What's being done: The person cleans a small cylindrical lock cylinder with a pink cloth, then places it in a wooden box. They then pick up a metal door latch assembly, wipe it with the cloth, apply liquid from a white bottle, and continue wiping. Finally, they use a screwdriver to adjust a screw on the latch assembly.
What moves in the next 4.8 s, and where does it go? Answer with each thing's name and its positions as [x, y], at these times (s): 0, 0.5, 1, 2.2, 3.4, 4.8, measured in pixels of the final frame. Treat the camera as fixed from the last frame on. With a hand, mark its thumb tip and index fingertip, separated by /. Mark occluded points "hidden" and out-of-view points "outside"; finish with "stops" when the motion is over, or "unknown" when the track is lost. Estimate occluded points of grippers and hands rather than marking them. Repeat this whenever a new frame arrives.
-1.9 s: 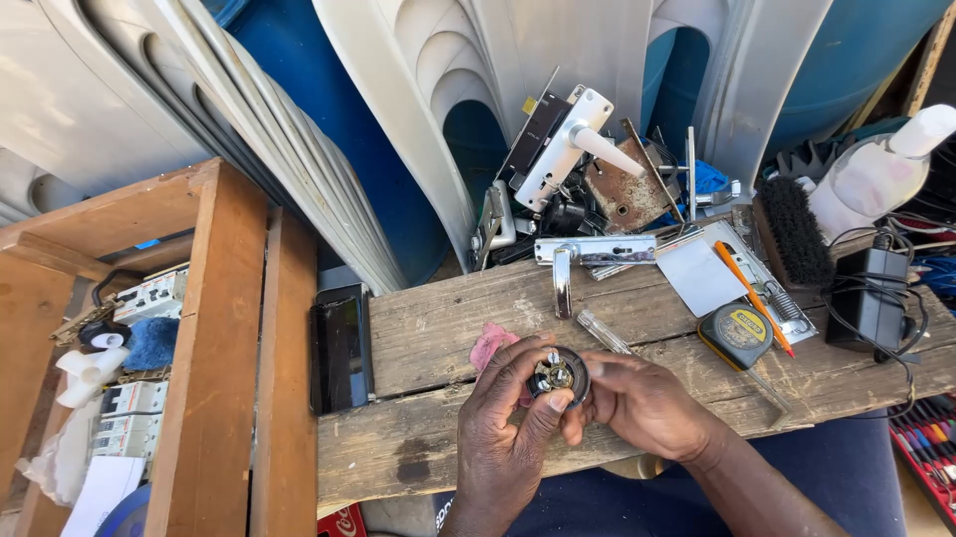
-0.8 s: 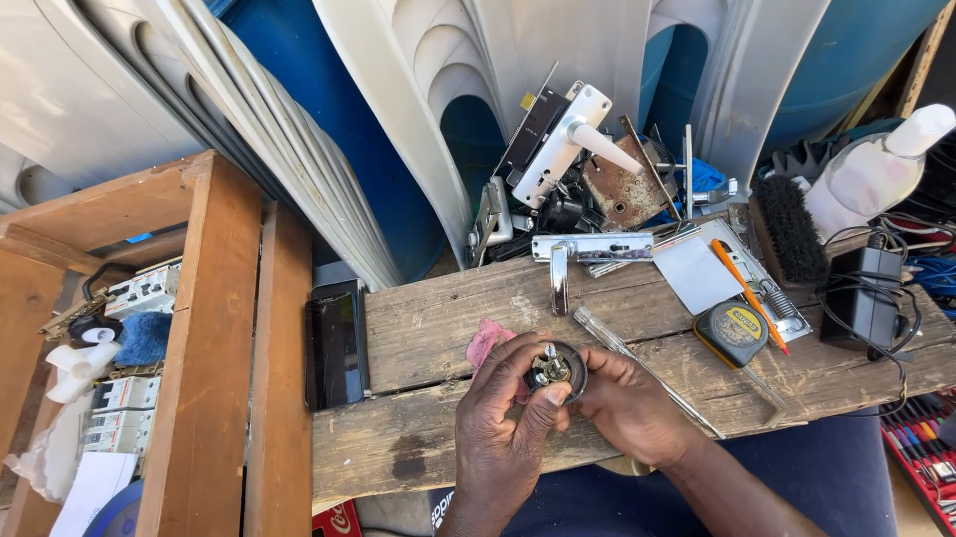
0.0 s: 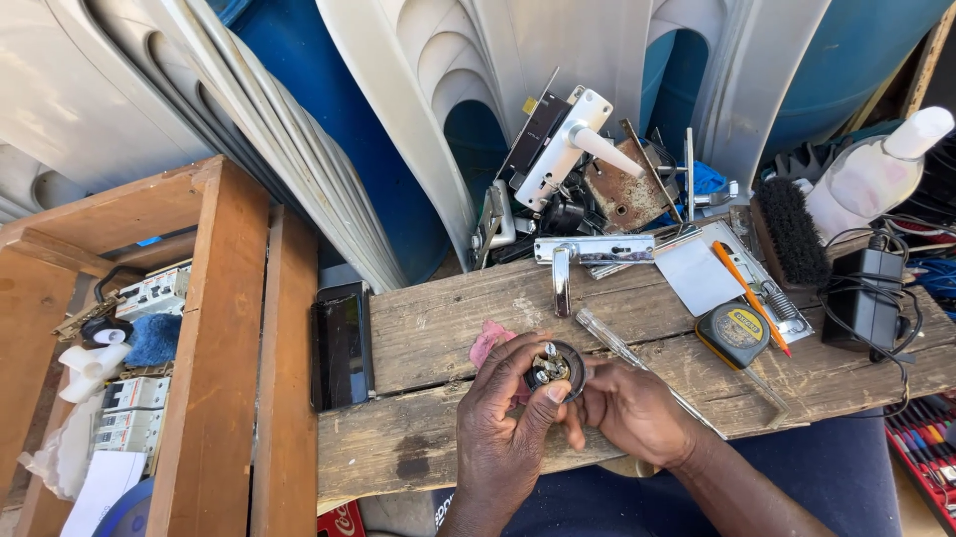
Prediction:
round lock cylinder with key: [553, 368] [556, 372] [563, 374] [558, 376] [554, 377] [484, 362]
pink cloth: [490, 343] [490, 343] [490, 343] [490, 343] [490, 343] [496, 388]
left hand: [556, 380]/[550, 347] [564, 383]/[554, 347] [569, 389]/[560, 352] [560, 389]/[556, 354] [558, 390]/[551, 350] [490, 368]/[486, 337]
right hand: [586, 376]/[556, 397] [568, 384]/[547, 372] [564, 397]/[571, 380] [588, 377]/[567, 379] [571, 400]/[555, 385] [511, 357]/[505, 343]

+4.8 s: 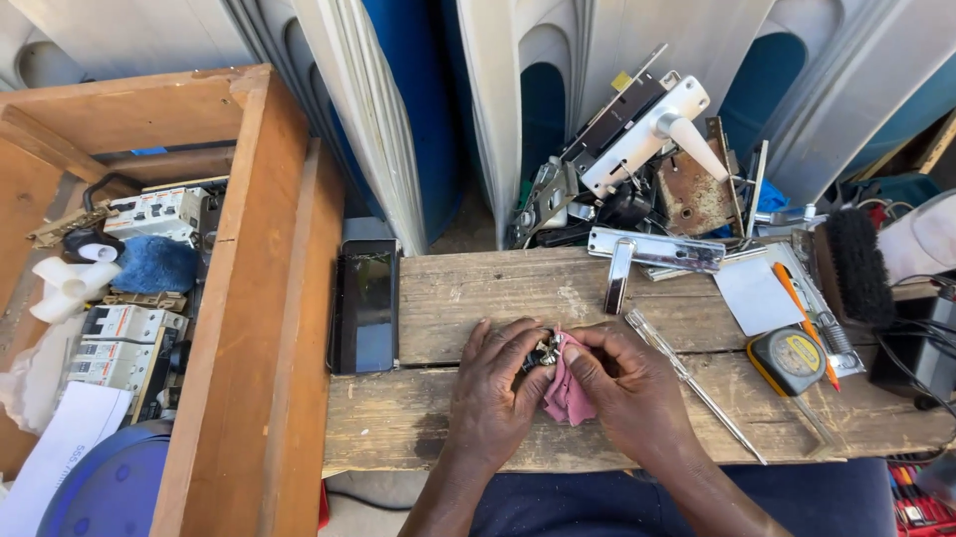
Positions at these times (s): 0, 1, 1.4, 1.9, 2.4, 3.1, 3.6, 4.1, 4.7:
pink cloth: [568, 388] [570, 400] [572, 399] [570, 397] [584, 394] [593, 402] [590, 403] stops
left hand: [549, 363]/[544, 328] [556, 371]/[544, 341] [552, 375]/[540, 337] [548, 368]/[540, 334] [555, 371]/[540, 335] [551, 374]/[535, 333] [553, 369]/[536, 336] [553, 370]/[537, 344] [553, 369]/[539, 351]
right hand: [570, 354]/[561, 337] [565, 378]/[565, 354] [578, 375]/[571, 392] [565, 349]/[560, 348] [582, 373]/[581, 384] [592, 386]/[574, 396] [573, 375]/[565, 352] [561, 354]/[548, 340] [572, 351]/[567, 343]

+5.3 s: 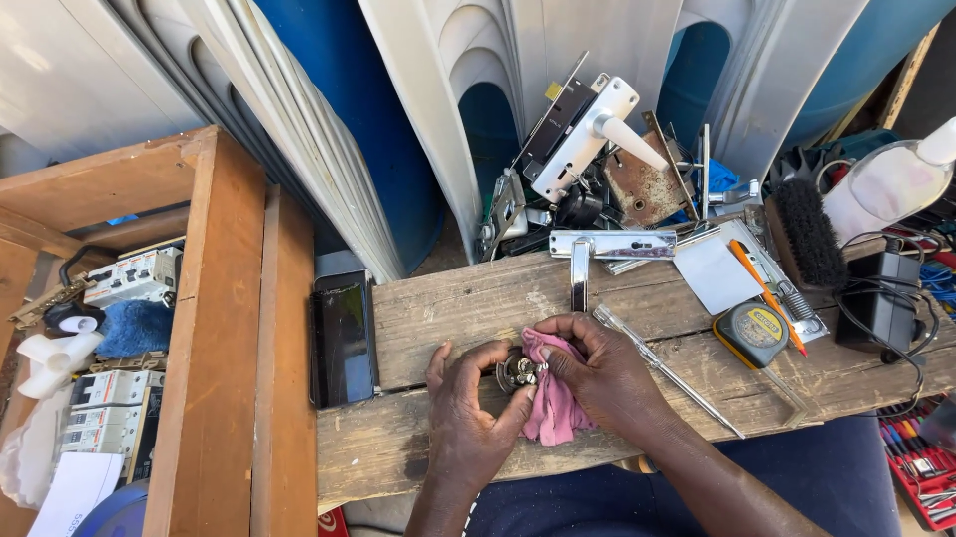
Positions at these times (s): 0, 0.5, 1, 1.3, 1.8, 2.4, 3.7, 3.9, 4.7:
round lock cylinder with key: [515, 371] [500, 370] [505, 367] [508, 366] [504, 365] [492, 359] [486, 362] [496, 360] [500, 370]
pink cloth: [551, 395] [530, 419] [534, 420] [539, 416] [538, 406] [529, 404] [524, 405] [535, 396] [549, 402]
left hand: [529, 388]/[504, 352] [511, 375]/[503, 346] [515, 375]/[501, 350] [518, 378]/[506, 352] [514, 377]/[501, 349] [498, 376]/[487, 344] [482, 378]/[482, 335] [501, 387]/[492, 334] [519, 398]/[500, 338]
right hand: [536, 350]/[531, 333] [527, 375]/[512, 363] [535, 380]/[522, 364] [545, 375]/[528, 362] [535, 368]/[524, 358] [517, 366]/[507, 357] [521, 375]/[517, 351] [532, 373]/[531, 346] [557, 389]/[543, 354]

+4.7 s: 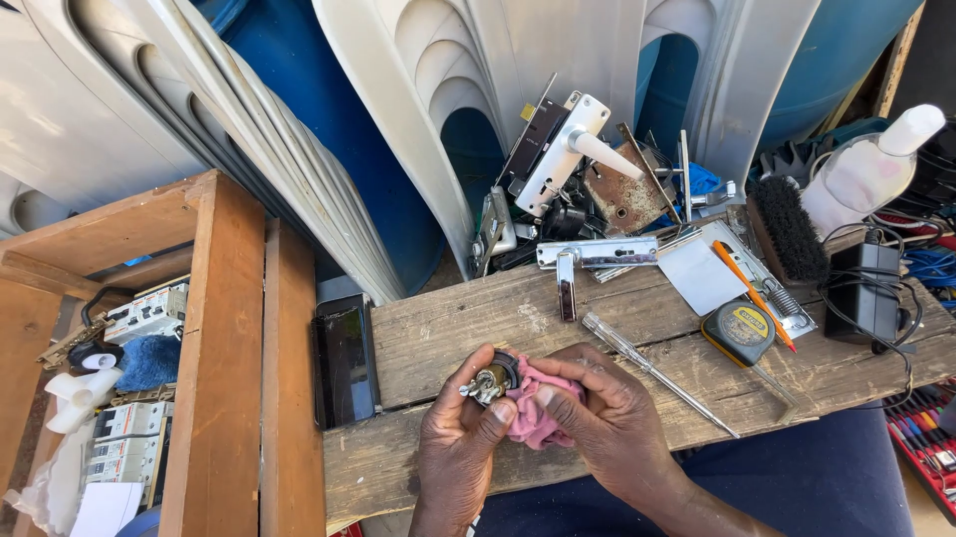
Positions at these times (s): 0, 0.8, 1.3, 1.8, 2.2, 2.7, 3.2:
round lock cylinder with key: [491, 380] [507, 413] [470, 382] [469, 374] stops
pink cloth: [538, 409] [538, 419] [562, 416] [497, 369] [535, 407] [515, 434] [535, 423]
left hand: [510, 407]/[491, 350] [516, 418]/[511, 351] [464, 400]/[483, 345] [470, 396]/[499, 339] [455, 394]/[494, 339] [463, 397]/[481, 340] [454, 395]/[467, 343]
right hand: [544, 395]/[530, 363] [531, 410]/[514, 384] [594, 368]/[573, 354] [495, 389]/[493, 365] [540, 386]/[538, 389] [500, 403]/[498, 416] [525, 383]/[511, 360]

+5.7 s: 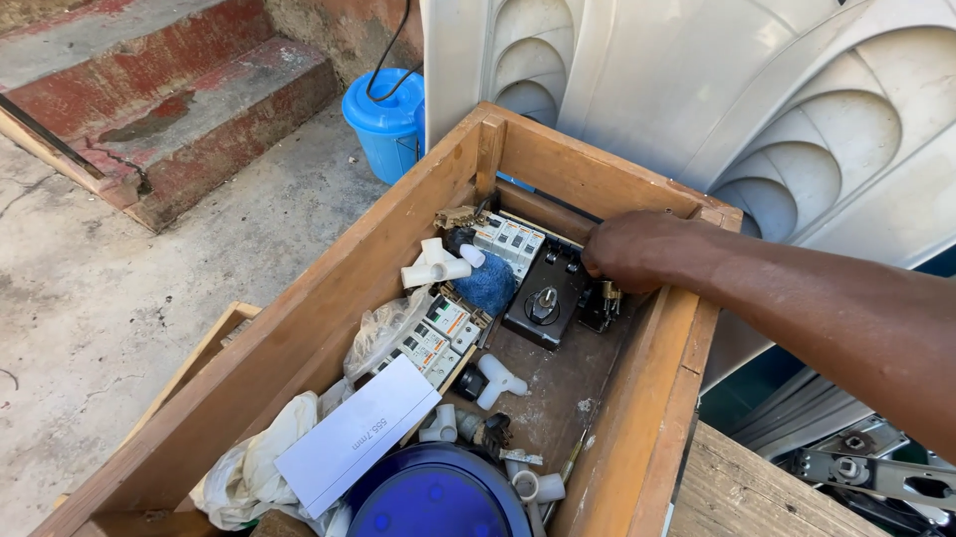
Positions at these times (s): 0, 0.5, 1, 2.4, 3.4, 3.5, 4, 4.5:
round lock cylinder with key: [609, 298] [610, 296] [627, 317] hidden hidden hidden hidden hidden
right hand: [622, 280]/[595, 268] [595, 268]/[611, 263] outside outside outside outside outside outside

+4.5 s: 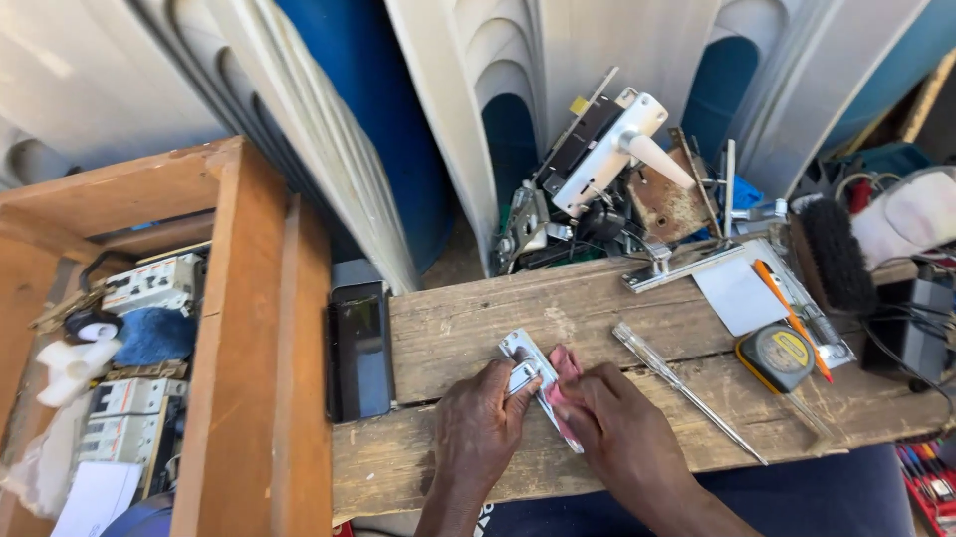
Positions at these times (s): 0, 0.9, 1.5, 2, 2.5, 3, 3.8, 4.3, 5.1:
pink cloth: [562, 385] [573, 422] [541, 398] [542, 400] [651, 474] [544, 376] [535, 391] [507, 357] [564, 462]
chrome door handle with backplate: [539, 386] [543, 389] [528, 381] [528, 383] [547, 392] [526, 374] [513, 372] [590, 364] [512, 404]
left hand: [535, 382]/[515, 380] [533, 380]/[512, 381] [517, 384]/[509, 354] [517, 384]/[509, 349] [522, 384]/[494, 330] [506, 410]/[500, 347] [484, 366]/[514, 358] [505, 391]/[476, 377] [469, 367]/[506, 365]
right hand: [562, 405]/[563, 400] [568, 436]/[563, 416] [538, 382]/[542, 377] [540, 393]/[546, 379] [637, 418]/[654, 430] [522, 395]/[543, 364] [526, 411]/[530, 376] [522, 390]/[520, 342] [551, 472]/[576, 486]

